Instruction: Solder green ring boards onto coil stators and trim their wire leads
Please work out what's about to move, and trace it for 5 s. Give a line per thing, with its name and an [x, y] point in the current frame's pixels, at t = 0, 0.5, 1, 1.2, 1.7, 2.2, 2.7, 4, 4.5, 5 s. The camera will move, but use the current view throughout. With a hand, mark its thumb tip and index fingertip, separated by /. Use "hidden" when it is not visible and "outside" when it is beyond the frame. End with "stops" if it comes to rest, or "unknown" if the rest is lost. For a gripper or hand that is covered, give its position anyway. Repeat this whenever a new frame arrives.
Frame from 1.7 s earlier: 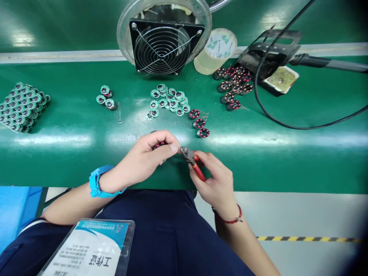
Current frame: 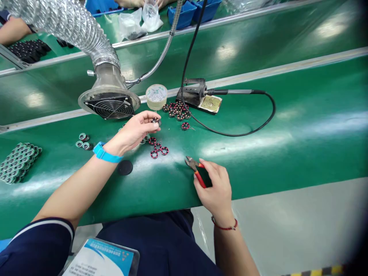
red-handled wire cutters: [195, 168] [181, 171] [157, 173] [153, 175] [152, 177] [153, 177] [153, 177] [152, 181] stops
copper coil stator: [155, 121] [133, 163] [118, 173] [116, 175] [115, 176] [116, 174] [113, 174] hidden hidden hidden
left hand: [161, 127]/[161, 119] [140, 159]/[140, 163] [127, 169]/[130, 178] [125, 172]/[130, 181] [124, 172]/[125, 182] [124, 173]/[125, 178] [124, 173]/[126, 179] [126, 175]/[130, 185] stops
right hand: [198, 175]/[197, 159] [179, 177]/[176, 163] [159, 181]/[151, 166] [158, 183]/[148, 168] [158, 184]/[146, 169] [159, 185]/[148, 170] [159, 186]/[148, 171] [159, 186]/[145, 176] stops

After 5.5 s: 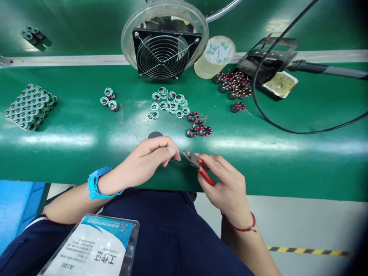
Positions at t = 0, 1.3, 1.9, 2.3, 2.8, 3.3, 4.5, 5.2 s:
red-handled wire cutters: [197, 163] [199, 162] [194, 163] [206, 162] [239, 161] [251, 167] [252, 137] [220, 142]
copper coil stator: hidden [163, 149] [163, 151] [172, 149] [201, 132] hidden [196, 133] [196, 133]
red coil stator: [237, 107] [237, 107] [237, 107] [237, 107] [237, 107] hidden [183, 151] [180, 155]
left hand: [175, 148]/[178, 162] [180, 155]/[180, 159] [179, 156]/[177, 161] [181, 156]/[186, 153] [195, 144]/[201, 139] [235, 108]/[240, 108] [192, 159]/[190, 146] [187, 158]/[184, 157]
right hand: [202, 169]/[191, 154] [203, 169]/[196, 156] [200, 168]/[192, 155] [208, 168]/[203, 155] [232, 168]/[241, 153] [241, 171]/[257, 157] [211, 147]/[223, 141] [188, 153]/[200, 145]

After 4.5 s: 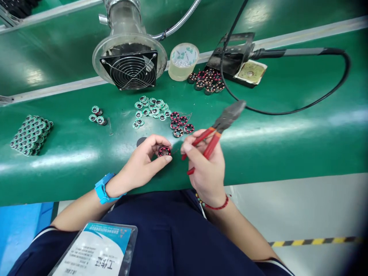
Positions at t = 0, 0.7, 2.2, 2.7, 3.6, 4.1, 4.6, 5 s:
red-handled wire cutters: [217, 129] [191, 138] [190, 163] [190, 162] [191, 162] [191, 165] [212, 150] [237, 146]
red coil stator: [164, 152] [161, 156] [154, 156] [154, 156] [157, 157] [156, 158] [179, 160] [189, 124]
left hand: [172, 157]/[170, 146] [170, 158]/[166, 157] [169, 153]/[170, 159] [168, 153]/[170, 159] [171, 155]/[171, 161] [169, 160]/[168, 163] [179, 165]/[185, 157] [187, 137]/[191, 132]
right hand: [187, 144]/[196, 137] [167, 152]/[175, 144] [194, 168]/[185, 159] [194, 168]/[185, 160] [196, 168]/[184, 158] [195, 171]/[186, 160] [210, 158]/[205, 146] [224, 153]/[227, 141]

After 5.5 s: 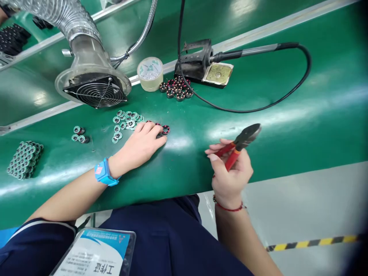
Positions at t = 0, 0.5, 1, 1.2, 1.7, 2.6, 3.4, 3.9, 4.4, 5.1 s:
red-handled wire cutters: [237, 146] [238, 146] [243, 142] [241, 141] [243, 140] [165, 142] [174, 151] [151, 173] [145, 172] [182, 152]
black and copper coil stator: hidden hidden hidden hidden [166, 99] [141, 157] [135, 163] [137, 168] [134, 166] [130, 163]
left hand: [159, 142]/[163, 140] [164, 142]/[159, 137] [178, 97]/[180, 85] [175, 103]/[182, 88] [165, 104]/[165, 103] [146, 161]/[145, 153] [141, 171]/[144, 158] [140, 175]/[143, 168] [141, 166]/[149, 170] [126, 162]/[144, 153]
right hand: [210, 153]/[218, 142] [211, 153]/[220, 142] [215, 149]/[222, 140] [215, 150]/[223, 139] [215, 149]/[223, 138] [148, 156]/[151, 147] [152, 166]/[151, 157] [152, 183]/[139, 171] [149, 183]/[139, 171] [155, 169]/[159, 159]

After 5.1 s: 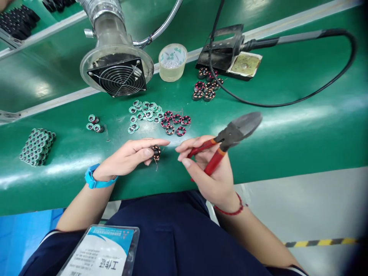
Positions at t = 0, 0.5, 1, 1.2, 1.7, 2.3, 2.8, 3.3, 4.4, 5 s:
red-handled wire cutters: [223, 141] [199, 160] [172, 165] [173, 164] [175, 162] [199, 145] [200, 146] [207, 139] [168, 163] [168, 181]
black and copper coil stator: [155, 153] [159, 157] [159, 160] [160, 160] [160, 159] [161, 157] [154, 153] [157, 151] [165, 150] [163, 155]
left hand: [154, 151]/[168, 143] [158, 157]/[174, 146] [165, 161]/[171, 144] [167, 160]/[171, 144] [166, 153]/[172, 144] [159, 155]/[169, 138] [153, 153]/[161, 137] [158, 161]/[158, 146] [163, 162]/[169, 153] [162, 157]/[164, 159]
right hand: [185, 159]/[194, 148] [171, 165]/[176, 155] [166, 166]/[165, 160] [167, 164]/[167, 161] [167, 163]/[167, 159] [173, 157]/[178, 146] [181, 155]/[185, 147] [174, 155]/[185, 146] [165, 156]/[165, 151] [164, 159]/[163, 166]

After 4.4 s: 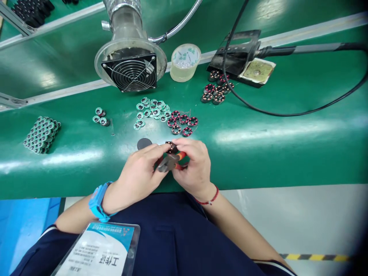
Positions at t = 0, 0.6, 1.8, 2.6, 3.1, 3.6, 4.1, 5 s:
red-handled wire cutters: [174, 161] [173, 179] [212, 144] [189, 154] [182, 150] stops
black and copper coil stator: [171, 148] [170, 153] [175, 149] [156, 143] [160, 152] [161, 151] [159, 149] [161, 153]
left hand: [169, 160]/[175, 152] [170, 155]/[170, 157] [166, 160]/[163, 146] [156, 142]/[153, 146] [157, 149]/[155, 155] [157, 154]/[156, 155] [158, 151]/[154, 144] [163, 163]/[159, 139]
right hand: [171, 155]/[173, 149] [170, 158]/[170, 164] [173, 157]/[185, 145] [191, 162]/[191, 149] [172, 157]/[167, 159] [172, 159]/[170, 165] [178, 152]/[176, 153] [165, 155]/[168, 143]

